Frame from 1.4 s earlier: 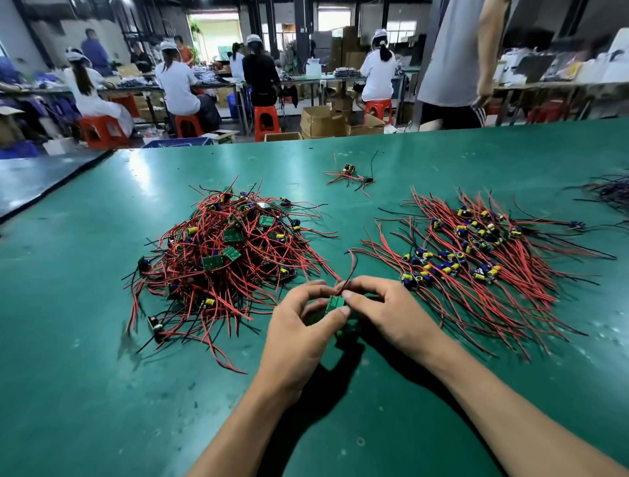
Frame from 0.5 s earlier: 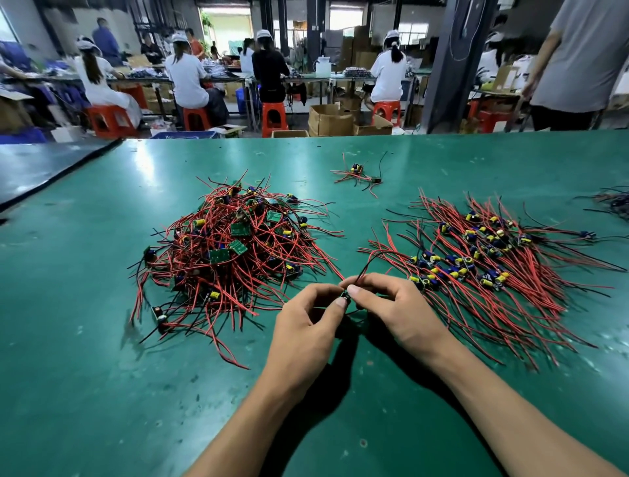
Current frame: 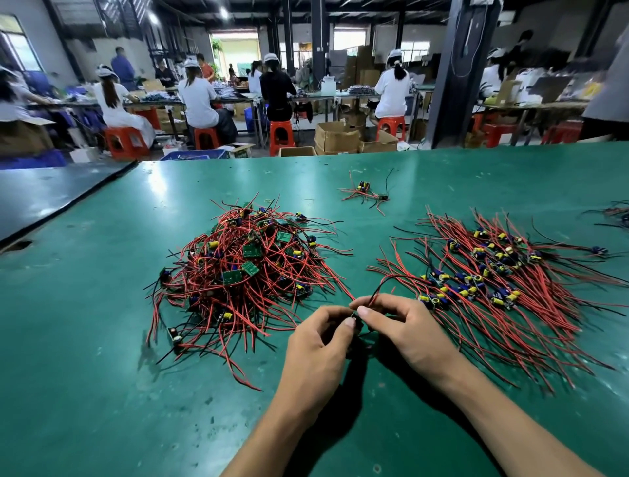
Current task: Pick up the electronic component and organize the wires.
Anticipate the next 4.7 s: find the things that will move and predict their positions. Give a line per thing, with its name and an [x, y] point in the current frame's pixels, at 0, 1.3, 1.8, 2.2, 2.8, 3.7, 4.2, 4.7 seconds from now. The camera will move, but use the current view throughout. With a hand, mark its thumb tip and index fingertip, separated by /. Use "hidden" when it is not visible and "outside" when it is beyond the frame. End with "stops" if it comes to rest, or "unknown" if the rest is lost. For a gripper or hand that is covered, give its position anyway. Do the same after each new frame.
small green circuit board with red and black wires: [354, 321] [352, 338] [352, 348] [353, 351] [352, 356] [346, 352] [351, 359] [340, 347]
left hand: [351, 320]/[359, 314] [354, 330]/[362, 341] [362, 332]/[363, 347] [366, 336]/[363, 351] [365, 338]/[365, 351] [362, 335]/[365, 347] [368, 340]/[371, 351] [349, 320]/[355, 328]
right hand: [360, 311]/[350, 310] [355, 319]/[357, 317] [371, 295]/[371, 298] [386, 284]/[383, 291] [397, 278]/[401, 291] [388, 284]/[389, 297] [406, 281]/[420, 298] [413, 266]/[394, 292]

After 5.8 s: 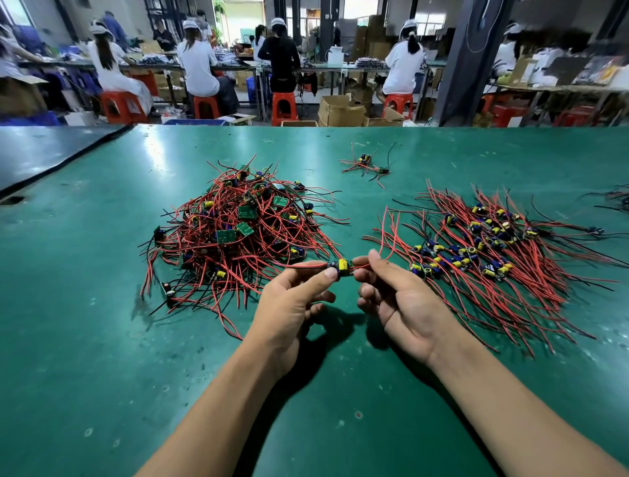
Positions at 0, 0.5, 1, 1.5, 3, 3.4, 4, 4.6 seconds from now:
small green circuit board with red and black wires: [341, 268] [365, 286] [362, 307] [357, 314] [337, 312] stops
left hand: [337, 275]/[330, 269] [345, 291]/[342, 275] [359, 299]/[355, 295] [356, 300]/[362, 299] [347, 292]/[354, 299] [352, 297]/[361, 307] [349, 295]/[355, 305] [346, 292]/[357, 303]
right hand: [368, 255]/[353, 265] [361, 257]/[354, 272] [349, 269]/[346, 286] [344, 278]/[346, 282] [343, 283]/[333, 280] [372, 255]/[373, 260] [402, 239]/[400, 258] [399, 232]/[376, 250]

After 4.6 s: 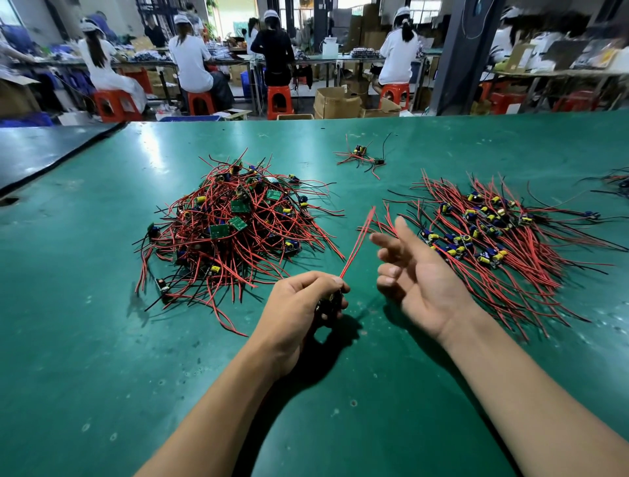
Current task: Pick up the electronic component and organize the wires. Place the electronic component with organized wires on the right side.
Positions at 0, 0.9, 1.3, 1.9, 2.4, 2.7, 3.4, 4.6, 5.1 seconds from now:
small green circuit board with red and black wires: [330, 304] [340, 308] [340, 298] [356, 274] [412, 256] stops
small green circuit board with red and black wires: hidden hidden hidden hidden hidden hidden hidden [349, 292] [394, 251]
left hand: [341, 283]/[351, 292] [352, 290]/[360, 303] [316, 245]/[347, 267] [296, 239]/[332, 243] [322, 257]/[328, 260] [302, 266]/[298, 248] [308, 284]/[307, 289] [334, 305]/[342, 292] [323, 272]/[313, 281]
right hand: [391, 220]/[369, 239] [401, 233]/[393, 241] [401, 222]/[387, 238] [349, 275]/[354, 244] [346, 281]/[347, 272] [362, 275]/[368, 269] [348, 286]/[352, 276] [353, 294]/[345, 262] [377, 240]/[369, 240]

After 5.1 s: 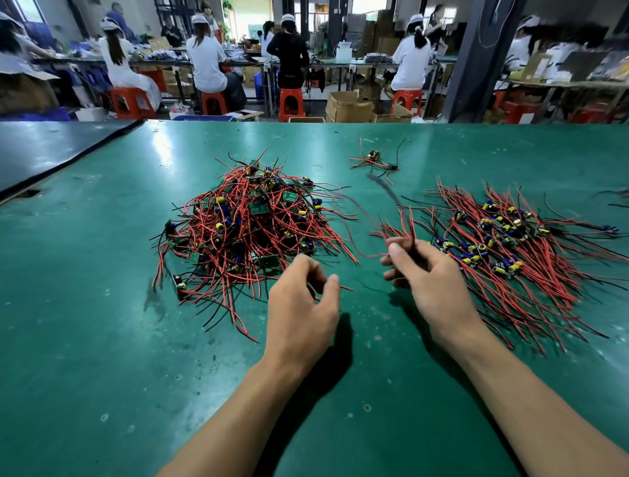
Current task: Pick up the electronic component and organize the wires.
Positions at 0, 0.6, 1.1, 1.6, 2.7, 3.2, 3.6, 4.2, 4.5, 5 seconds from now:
small green circuit board with red and black wires: [409, 258] [369, 280] [371, 289] [351, 306] [344, 300] [336, 299] [334, 300] [341, 304] [342, 303] [342, 286]
left hand: [338, 276]/[327, 284] [366, 279]/[368, 295] [371, 305]/[373, 305] [358, 296]/[370, 298] [354, 286]/[364, 295] [347, 285]/[354, 294] [351, 280]/[359, 286] [357, 287]/[361, 297] [356, 284]/[360, 295] [336, 266]/[354, 272]
right hand: [392, 246]/[385, 246] [365, 256]/[341, 261] [369, 257]/[359, 265] [375, 255]/[366, 258] [382, 244]/[374, 250] [401, 237]/[396, 256] [350, 275]/[339, 278] [401, 243]/[390, 250] [408, 240]/[397, 245] [371, 269]/[362, 267]

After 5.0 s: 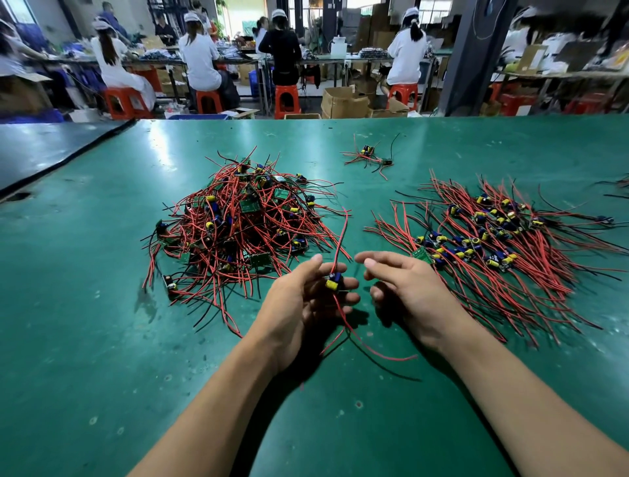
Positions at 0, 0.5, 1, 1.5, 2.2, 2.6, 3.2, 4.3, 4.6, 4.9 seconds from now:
small green circuit board with red and black wires: [334, 282] [326, 258] [348, 250] [361, 294] [353, 301] [349, 304] [344, 303] [347, 308] [345, 309] [340, 303]
left hand: [328, 262]/[347, 268] [325, 255]/[330, 249] [340, 276]/[338, 258] [357, 288]/[355, 288] [358, 290]/[363, 289] [355, 294]/[364, 294] [349, 288]/[362, 293] [356, 298]/[368, 307] [354, 297]/[369, 306] [351, 287]/[360, 292]
right hand: [364, 264]/[355, 263] [325, 286]/[329, 294] [365, 249]/[363, 269] [347, 271]/[363, 283] [344, 273]/[331, 276] [344, 267]/[345, 272] [340, 272]/[328, 284] [396, 236]/[389, 249] [398, 233]/[395, 244] [368, 243]/[346, 255]

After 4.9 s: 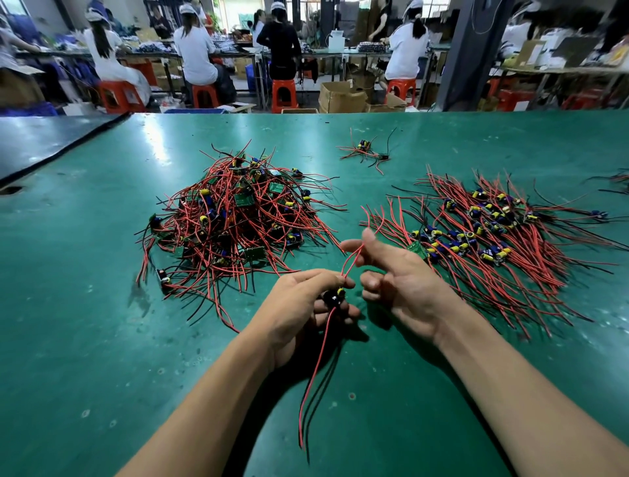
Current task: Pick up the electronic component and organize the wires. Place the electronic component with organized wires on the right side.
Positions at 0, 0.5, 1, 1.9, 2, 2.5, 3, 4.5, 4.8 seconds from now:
small green circuit board with red and black wires: [334, 297] [330, 298] [336, 296] [341, 311] [337, 312] [328, 302] [323, 296] [404, 245] [416, 236]
left hand: [345, 281]/[354, 286] [344, 284]/[355, 289] [348, 282]/[353, 289] [354, 296]/[359, 306] [352, 297]/[358, 308] [344, 286]/[350, 294] [340, 284]/[343, 291] [336, 265]/[347, 269] [295, 264]/[294, 255]
right hand: [361, 236]/[341, 249] [340, 274]/[331, 273] [343, 253]/[343, 262] [382, 239]/[392, 247] [380, 242]/[393, 254] [401, 224]/[410, 246] [400, 225]/[410, 246] [394, 249]/[402, 240] [348, 277]/[351, 266]

